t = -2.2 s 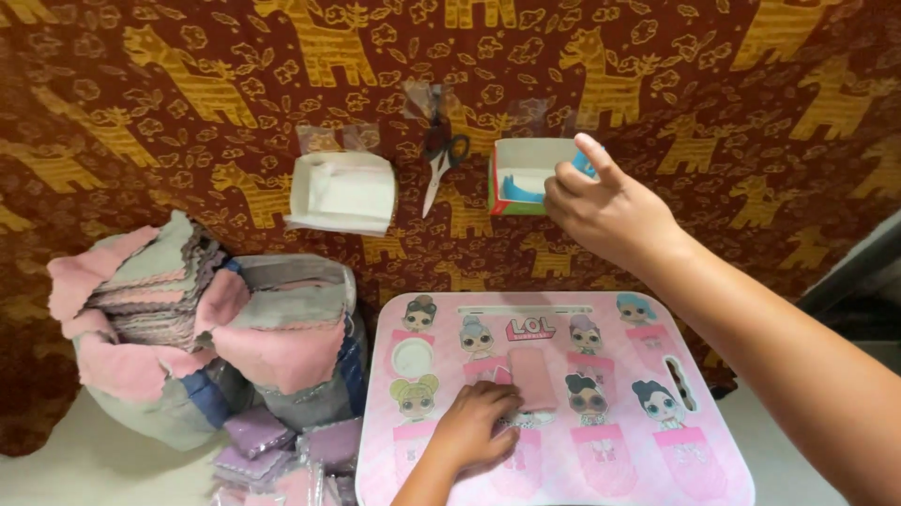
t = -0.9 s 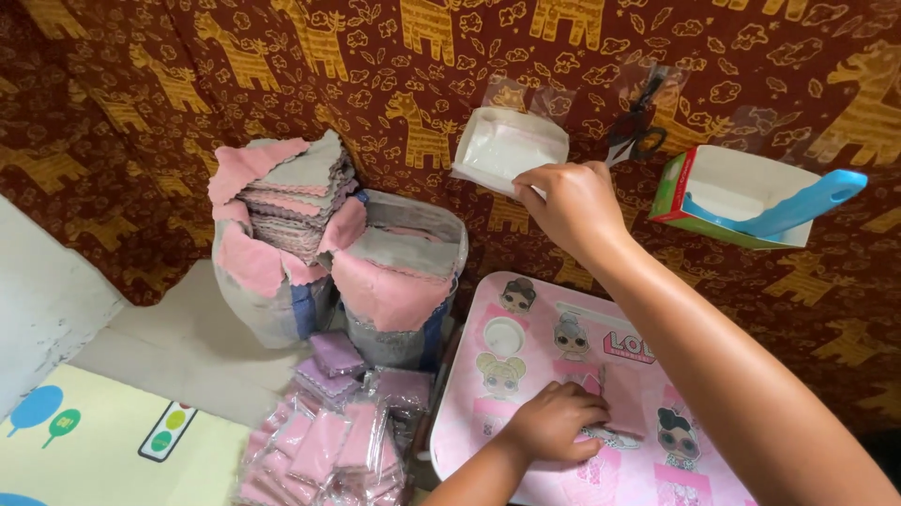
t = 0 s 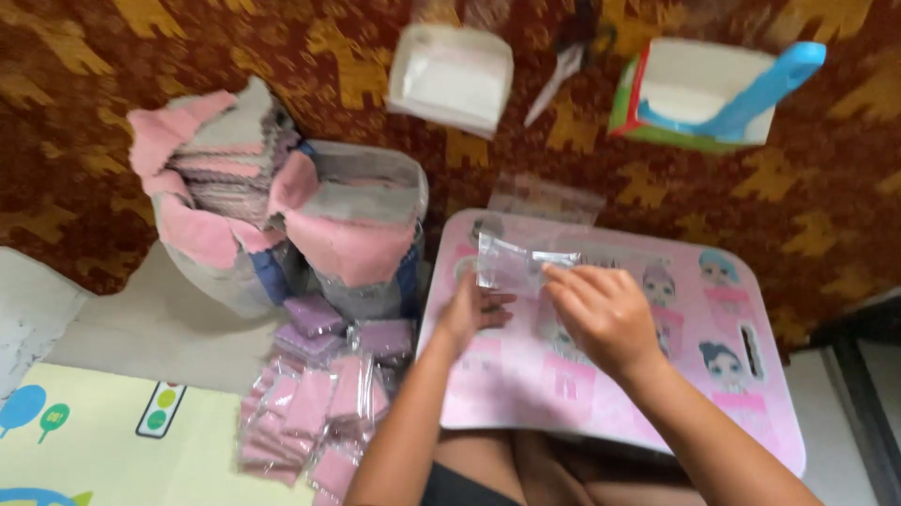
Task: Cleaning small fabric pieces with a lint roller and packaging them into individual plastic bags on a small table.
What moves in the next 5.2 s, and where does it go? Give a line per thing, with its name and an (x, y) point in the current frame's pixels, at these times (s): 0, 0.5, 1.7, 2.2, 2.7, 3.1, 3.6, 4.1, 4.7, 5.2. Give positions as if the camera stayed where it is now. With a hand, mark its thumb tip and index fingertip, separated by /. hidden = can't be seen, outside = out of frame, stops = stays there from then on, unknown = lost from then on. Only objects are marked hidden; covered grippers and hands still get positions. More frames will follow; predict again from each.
folded pink cloth: (584, 310) (584, 310) (587, 294) (584, 303) (654, 342) (628, 377) (621, 351) (605, 354) (591, 346) (602, 317)
small clear plastic bag: (518, 266) (546, 345) (562, 356) (559, 361) (578, 358) (567, 368) (563, 372) (571, 370) (584, 360) (606, 325)
left hand: (466, 263)/(497, 289) (529, 333)/(535, 312) (546, 364)/(560, 332) (542, 350)/(559, 329) (563, 355)/(588, 345) (568, 359)/(575, 353) (585, 354)/(591, 351) (580, 357)/(579, 350) (581, 350)/(568, 323) (601, 334)/(603, 315)
right hand: (552, 288)/(546, 286) (569, 345)/(583, 303) (584, 324)/(589, 321) (598, 320)/(614, 310) (667, 339)/(711, 295) (634, 362)/(649, 314) (614, 341)/(652, 304) (600, 355)/(623, 309) (601, 347)/(616, 298) (640, 323)/(631, 297)

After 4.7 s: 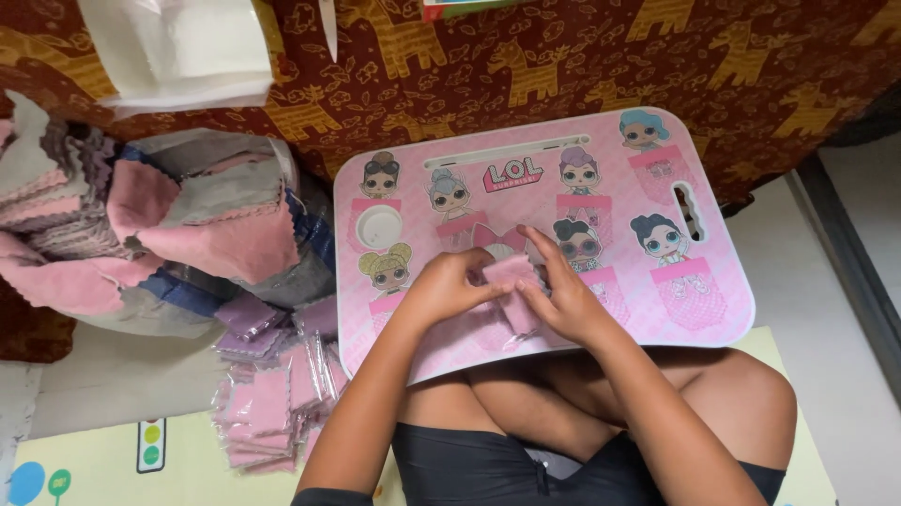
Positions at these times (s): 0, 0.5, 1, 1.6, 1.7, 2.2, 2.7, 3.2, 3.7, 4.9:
folded pink cloth: (514, 285) (513, 255) (537, 269) (537, 266) (538, 268) (543, 284) (545, 299) (542, 288) stops
small clear plastic bag: (510, 302) (518, 263) (538, 270) (537, 263) (538, 265) (543, 271) (545, 282) (542, 274) (539, 275) (539, 283)
left hand: (504, 293)/(491, 265) (521, 271)/(523, 248) (515, 263)/(518, 246) (514, 264)/(521, 255) (512, 264)/(522, 255) (514, 259)/(519, 243) (513, 265)/(507, 247) (509, 273)/(507, 257) (499, 262)/(502, 253) (501, 288)/(499, 260)
right hand: (523, 284)/(527, 229) (546, 255)/(526, 231) (569, 245)/(559, 219) (572, 258)/(570, 249) (574, 254)/(572, 248) (568, 264)/(574, 236) (575, 249)/(579, 233) (572, 253)/(577, 230) (581, 251)/(584, 229) (588, 279)/(566, 283)

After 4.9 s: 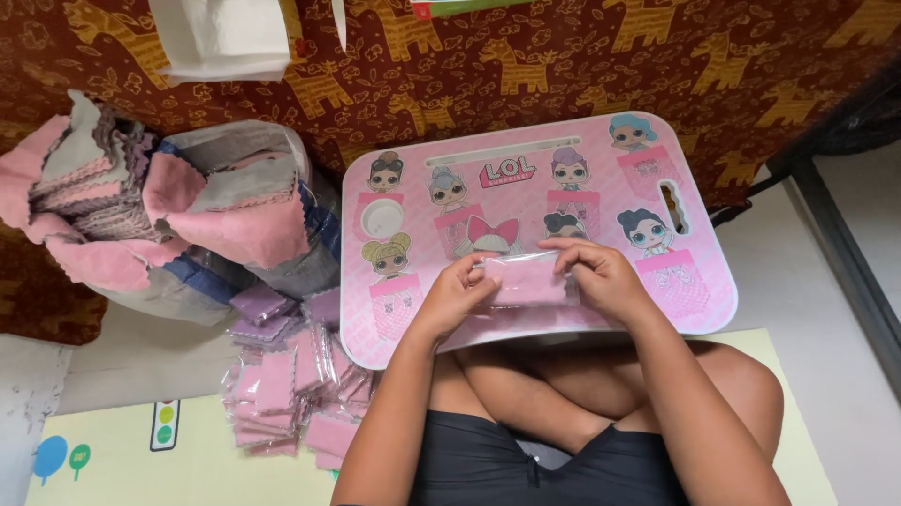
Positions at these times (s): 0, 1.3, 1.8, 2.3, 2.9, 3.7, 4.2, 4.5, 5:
folded pink cloth: (527, 281) (521, 288) (518, 280) (514, 273) (485, 308) (338, 402) (338, 450) (334, 447) (331, 439)
small clear plastic bag: (529, 278) (526, 285) (521, 278) (521, 272) (489, 305) (342, 396) (338, 448) (334, 445) (331, 437)
left hand: (494, 284)/(492, 258) (471, 267)/(472, 252) (486, 288)/(480, 269) (486, 285)/(483, 270) (455, 309)/(460, 307) (329, 423)/(338, 406) (361, 471)/(360, 461) (348, 463)/(352, 457) (342, 451)/(332, 463)
right hand: (574, 273)/(553, 277) (556, 281)/(549, 254) (553, 281)/(549, 250) (574, 260)/(567, 229) (534, 301)/(531, 257) (409, 360)/(387, 319) (452, 309)/(445, 282) stops

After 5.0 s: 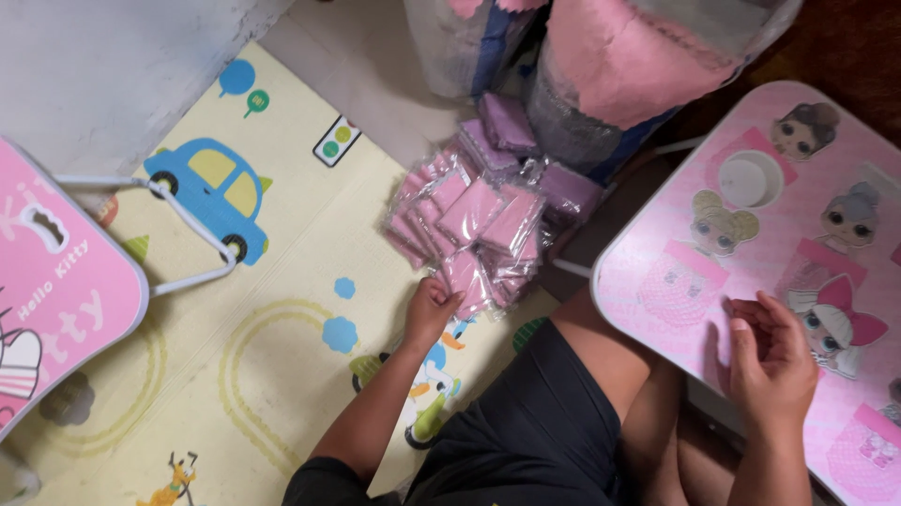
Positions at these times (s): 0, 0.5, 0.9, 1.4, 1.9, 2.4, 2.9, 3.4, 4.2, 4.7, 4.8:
folded pink cloth: (466, 281) (496, 281) (496, 281) hidden hidden hidden hidden hidden hidden hidden hidden
small clear plastic bag: (467, 280) (496, 281) (496, 281) hidden hidden hidden hidden hidden hidden hidden hidden
grey and pink cloth: outside outside outside (721, 12) outside (684, 6) outside outside outside (898, 347) outside
left hand: (463, 297)/(446, 295) (689, 257)/(700, 241) (759, 258)/(771, 245) (708, 61)/(719, 41) (716, 65)/(717, 59) (689, 18)/outside (701, 52)/(697, 53) (695, 48)/(710, 37) outside outside outside
right hand: (739, 327)/(762, 297) (752, 332)/(772, 300) (738, 333)/(750, 303) (733, 335)/(746, 306) (733, 330)/(742, 306) (732, 328)/(741, 304) (731, 330)/(744, 305) (733, 332)/(745, 306) (736, 337)/(749, 310) (851, 350)/outside outside

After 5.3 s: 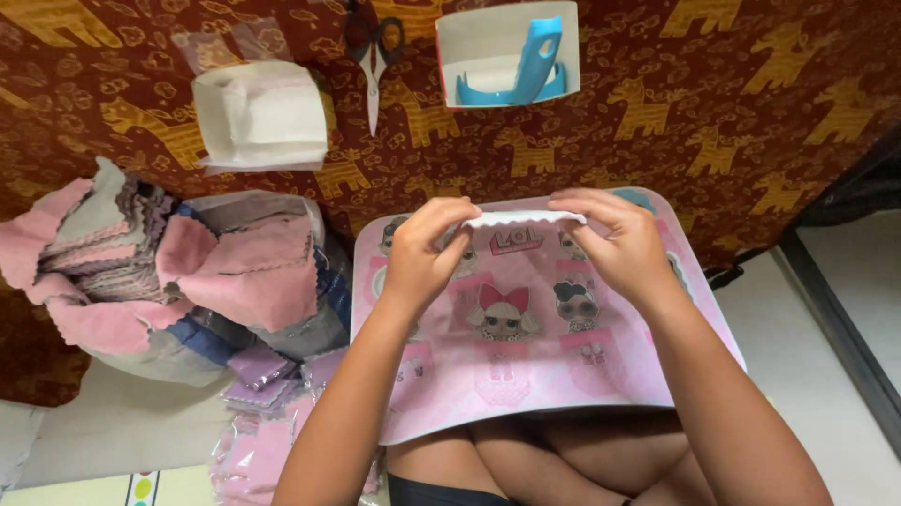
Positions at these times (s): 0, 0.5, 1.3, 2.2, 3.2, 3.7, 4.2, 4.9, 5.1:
blue lint roller: (525, 86) (525, 86) (525, 86) (612, 60) (526, 271) (520, 250) (531, 297) (544, 364) (516, 323)
grey and pink cloth: (524, 222) (521, 292) (507, 306) stops
left hand: (470, 227)/(482, 216) (490, 340)/(491, 302) (496, 347)/(485, 297) (486, 337)/(483, 296) (492, 341)/(483, 298) (492, 346)/(485, 301) (490, 350)/(482, 298) (478, 336)/(478, 295) (464, 317)/(478, 289)
right hand: (566, 223)/(550, 206) (570, 337)/(556, 313) (578, 188)/(563, 154) (685, 84)/(681, 29) (536, 310)/(534, 280) (530, 280)/(529, 252) (542, 336)/(541, 301) (568, 419)/(559, 370) (532, 364)/(525, 331)

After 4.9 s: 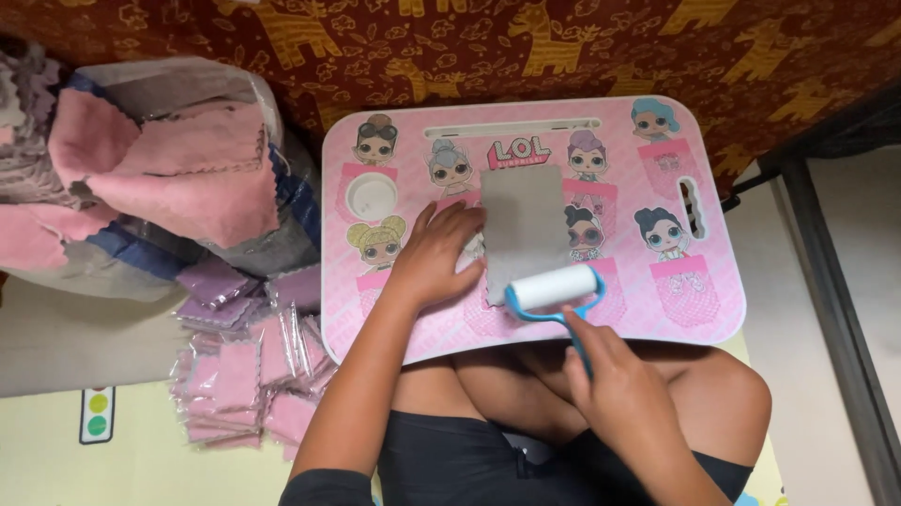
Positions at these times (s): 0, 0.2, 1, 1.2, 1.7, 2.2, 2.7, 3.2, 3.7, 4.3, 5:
blue lint roller: (558, 302) (526, 253) (537, 310) (521, 248) (528, 269) (571, 270) (568, 267) (553, 178) (524, 225) (538, 292) (534, 169)
left hand: (479, 264)/(483, 217) (467, 242)/(482, 211) (471, 244)/(485, 212) (470, 245)/(485, 215) (475, 256)/(487, 225) (491, 281)/(492, 221) (488, 280)/(489, 220) (490, 285)/(490, 221) (486, 276)/(476, 202) (479, 256)/(489, 218) (481, 271)/(484, 216)
right hand: (574, 358)/(570, 308) (537, 298)/(531, 262) (549, 365)/(544, 325) (528, 292)/(525, 258) (545, 314)/(535, 278) (581, 314)/(578, 283) (577, 311)/(575, 280) (554, 212)/(554, 185) (536, 270)/(531, 238) (551, 346)/(550, 300) (540, 204)/(539, 175)

